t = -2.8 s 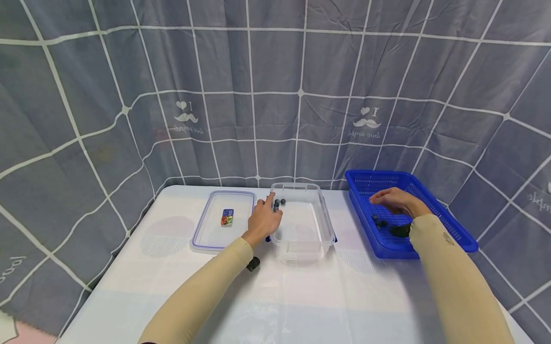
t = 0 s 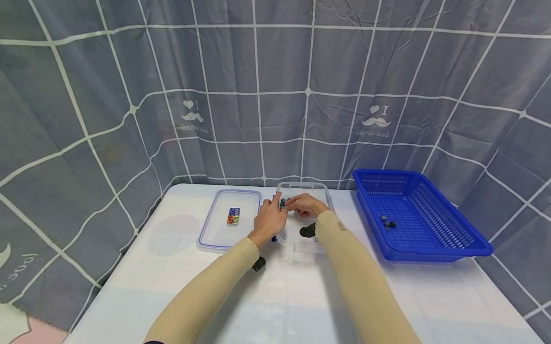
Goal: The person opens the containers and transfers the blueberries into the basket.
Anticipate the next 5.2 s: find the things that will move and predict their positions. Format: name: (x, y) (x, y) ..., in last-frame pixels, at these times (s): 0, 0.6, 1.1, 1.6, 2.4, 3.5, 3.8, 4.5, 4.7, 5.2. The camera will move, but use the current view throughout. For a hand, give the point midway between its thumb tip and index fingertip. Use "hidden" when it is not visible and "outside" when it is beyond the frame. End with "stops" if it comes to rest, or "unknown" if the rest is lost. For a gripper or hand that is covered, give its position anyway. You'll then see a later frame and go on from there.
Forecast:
blueberry: (282, 208) (282, 208) (284, 208) (284, 208) (287, 203) (310, 191) (321, 188) (358, 188) (369, 191) (385, 207)
right hand: (282, 208) (282, 208) (281, 209) (282, 209) (286, 203) (309, 190) (321, 187) (358, 188) (369, 192) (385, 209)

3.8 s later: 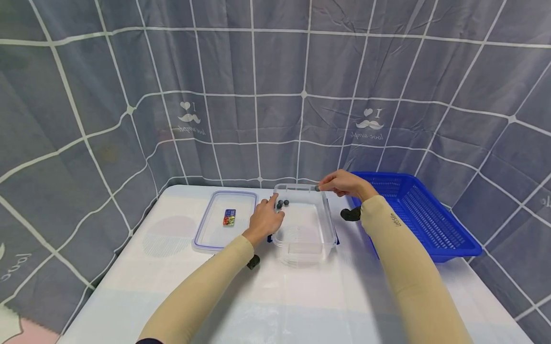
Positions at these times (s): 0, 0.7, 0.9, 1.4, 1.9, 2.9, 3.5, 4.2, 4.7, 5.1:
blueberry: (317, 188) (352, 189) (363, 191) (379, 208) (381, 217) hidden hidden hidden hidden hidden
right hand: (316, 188) (353, 189) (363, 193) (379, 210) (380, 220) (356, 189) (325, 188) (292, 193) (286, 197) (284, 201)

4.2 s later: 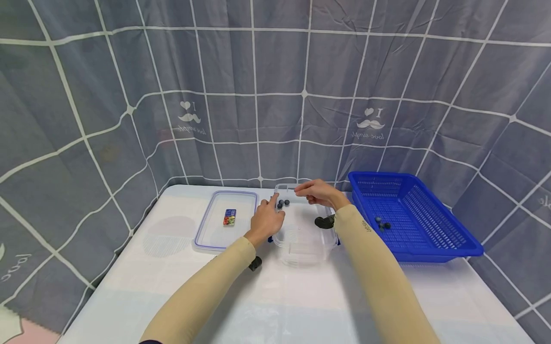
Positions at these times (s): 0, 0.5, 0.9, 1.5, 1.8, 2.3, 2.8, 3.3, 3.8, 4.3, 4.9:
blueberry: (287, 203) (287, 203) (287, 203) (287, 203) (285, 203) (284, 204) (285, 203) (286, 195) (297, 187) (318, 185) (347, 190)
right hand: (292, 193) (286, 197) (285, 201) (285, 203) (285, 204) (283, 205) (285, 205) (285, 195) (296, 187) (319, 185) (346, 189)

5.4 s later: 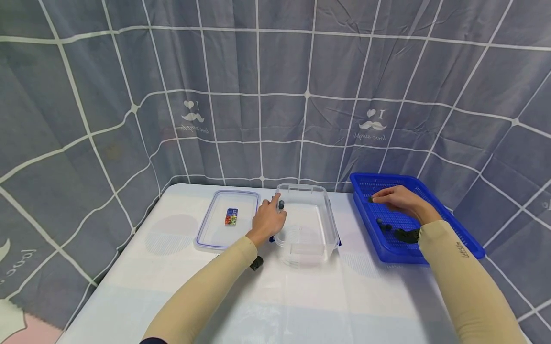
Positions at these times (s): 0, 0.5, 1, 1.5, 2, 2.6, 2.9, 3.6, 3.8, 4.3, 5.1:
blueberry: (371, 200) (383, 212) (389, 220) hidden hidden hidden hidden hidden hidden hidden hidden
right hand: (370, 199) (384, 214) (388, 218) (369, 202) (334, 194) (302, 195) (293, 197) (285, 202) (282, 204) (281, 207) (279, 209)

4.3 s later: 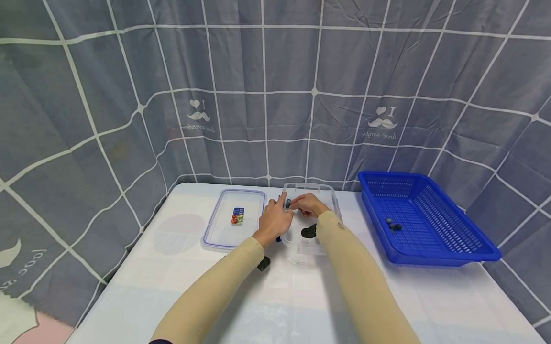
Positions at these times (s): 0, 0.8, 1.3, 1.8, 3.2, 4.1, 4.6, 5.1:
blueberry: (288, 206) (288, 207) (290, 207) (292, 200) (352, 193) (389, 209) (397, 223) (399, 239)
right hand: (287, 206) (285, 209) (287, 207) (291, 201) (351, 192) (389, 211) (400, 226) (399, 226)

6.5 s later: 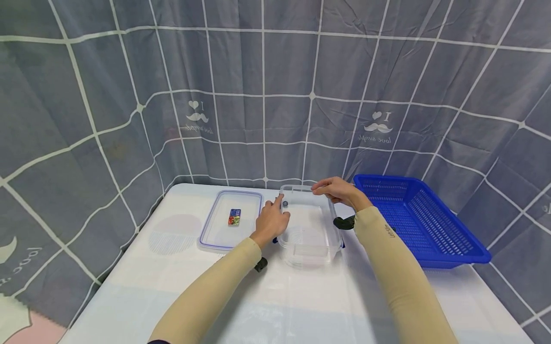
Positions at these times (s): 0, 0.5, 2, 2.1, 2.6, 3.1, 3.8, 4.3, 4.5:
blueberry: (285, 204) (285, 204) (285, 204) (285, 204) (284, 205) (287, 204) (299, 192) (317, 188) (328, 187)
right hand: (310, 191) (292, 196) (284, 204) (283, 204) (282, 205) (285, 204) (297, 192) (316, 188) (326, 186)

